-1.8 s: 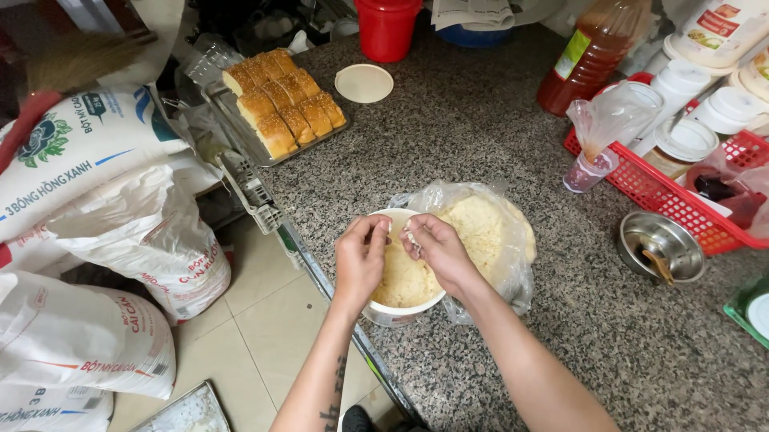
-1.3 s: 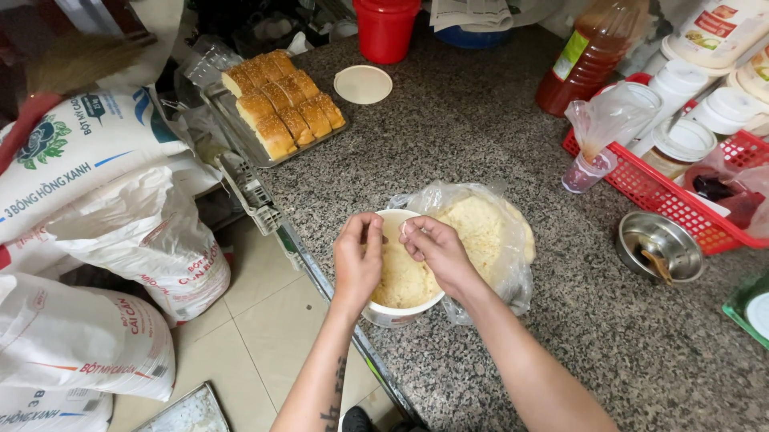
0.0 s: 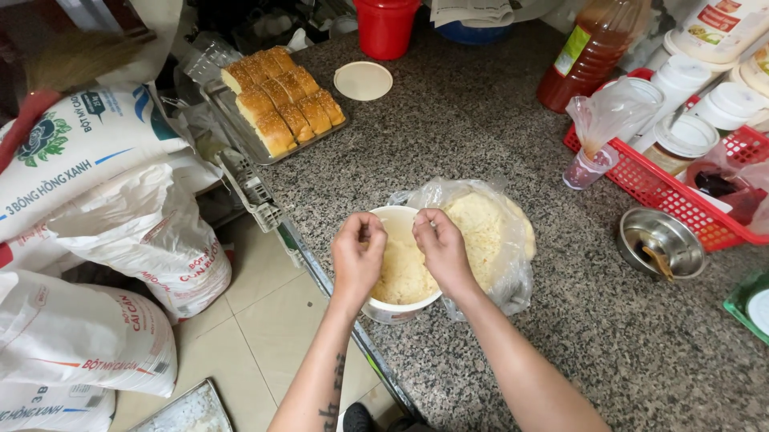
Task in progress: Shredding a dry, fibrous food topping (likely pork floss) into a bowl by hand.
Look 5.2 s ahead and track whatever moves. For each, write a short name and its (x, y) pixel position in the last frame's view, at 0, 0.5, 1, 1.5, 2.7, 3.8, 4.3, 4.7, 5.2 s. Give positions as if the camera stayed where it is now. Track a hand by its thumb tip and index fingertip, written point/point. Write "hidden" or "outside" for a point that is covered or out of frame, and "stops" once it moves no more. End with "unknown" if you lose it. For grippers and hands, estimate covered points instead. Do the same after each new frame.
clump of pale shredded meat floss: (423, 227) (404, 232) (407, 231) (405, 232) (414, 236) stops
left hand: (380, 230)/(382, 228) (386, 226)/(392, 231) (392, 231)/(395, 233) (383, 225)/(390, 225) (395, 235)/(395, 238) (396, 242)/(394, 242) (390, 237)/(391, 237) (377, 231)/(382, 227) (391, 233)/(393, 237)
right hand: (423, 221)/(413, 222) (414, 224)/(403, 223) (410, 229)/(409, 208) (413, 231)/(408, 210) (402, 231)/(399, 229) (402, 234)/(400, 235) (404, 230)/(400, 229) (422, 220)/(409, 221) (415, 243)/(408, 210)

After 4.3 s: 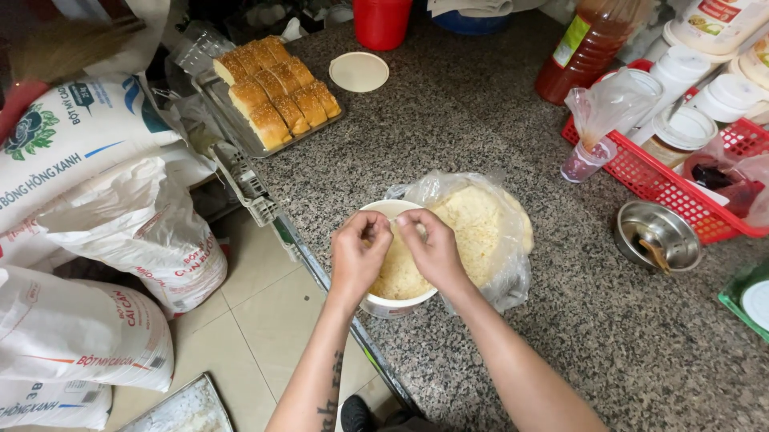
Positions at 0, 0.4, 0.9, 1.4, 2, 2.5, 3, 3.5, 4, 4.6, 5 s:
right hand: (401, 222)/(397, 221) (420, 213)/(406, 214) (412, 236)/(405, 203) (409, 231)/(399, 203) (406, 223)/(399, 223) (412, 220)/(409, 219) (416, 219)/(416, 208) (400, 228)/(397, 223) (398, 228)/(395, 224) (412, 219)/(405, 218) (407, 222)/(402, 222)

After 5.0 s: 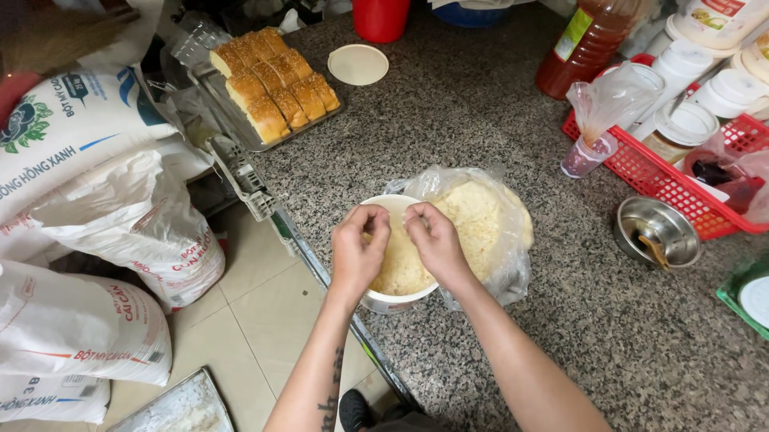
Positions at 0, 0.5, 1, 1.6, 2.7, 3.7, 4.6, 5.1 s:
clump of pale shredded meat floss: (416, 220) (415, 218) (409, 216) (403, 221) (411, 221) (405, 241) (405, 222) (410, 215)
right hand: (409, 217)/(403, 217) (412, 210)/(402, 214) (416, 208)/(403, 209) (406, 221)/(400, 203) (402, 219)/(397, 219) (405, 221)/(397, 206) (413, 223)/(404, 198) (411, 214)/(403, 216)

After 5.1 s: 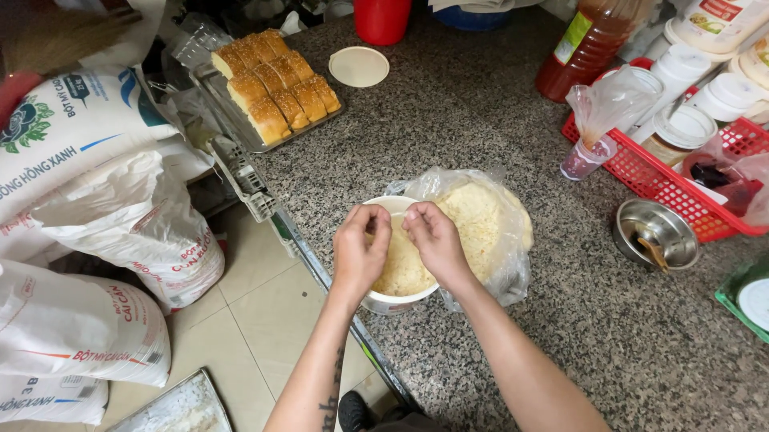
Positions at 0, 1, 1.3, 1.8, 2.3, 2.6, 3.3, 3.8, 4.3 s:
clump of pale shredded meat floss: (411, 216) (413, 227) (412, 236) (397, 225) (405, 224) (405, 220) (397, 229) stops
left hand: (386, 220)/(389, 221) (393, 222)/(393, 219) (399, 231)/(400, 232) (390, 220)/(393, 222) (393, 223)/(393, 226) (387, 220)/(389, 222) (398, 228)/(399, 221) (401, 234)/(401, 225) (389, 223)/(392, 219)
right hand: (412, 215)/(403, 217) (418, 209)/(400, 209) (412, 214)/(407, 195) (399, 223)/(393, 218) (402, 219)/(397, 220) (404, 219)/(400, 216) (407, 226)/(402, 197) (409, 221)/(404, 199) (398, 225)/(393, 224)

